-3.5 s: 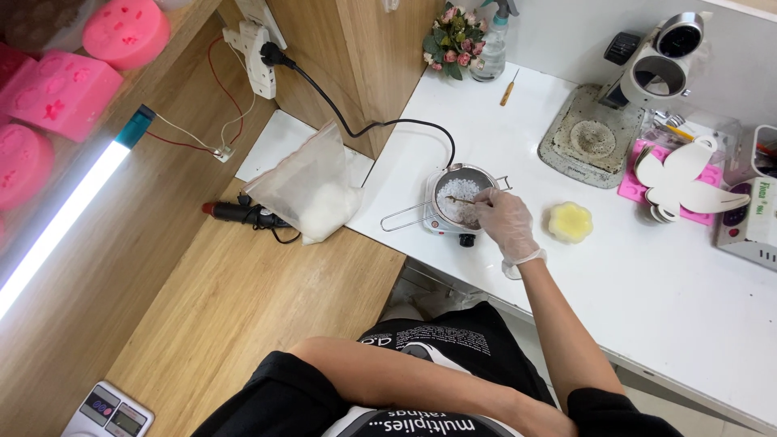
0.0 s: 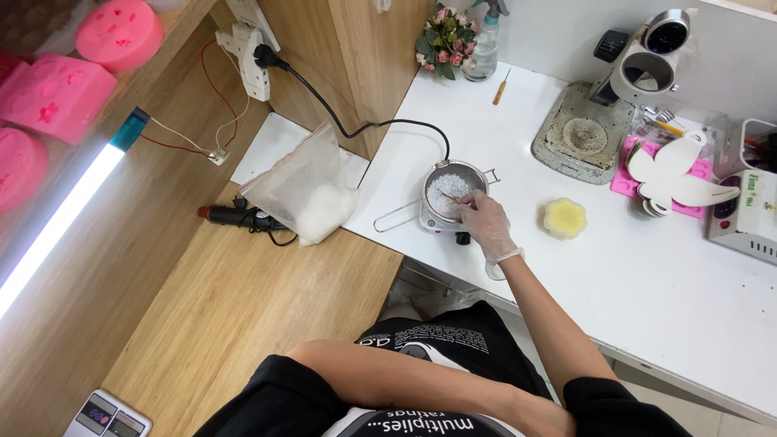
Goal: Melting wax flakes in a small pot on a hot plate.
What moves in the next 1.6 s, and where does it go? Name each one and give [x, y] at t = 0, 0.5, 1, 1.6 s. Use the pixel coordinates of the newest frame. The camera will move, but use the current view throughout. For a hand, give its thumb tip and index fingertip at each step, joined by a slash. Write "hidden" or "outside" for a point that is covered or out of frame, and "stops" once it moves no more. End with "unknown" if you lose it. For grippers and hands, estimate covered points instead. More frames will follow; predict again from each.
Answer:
right hand: [463, 208]/[465, 205] [479, 206]/[478, 206] stops

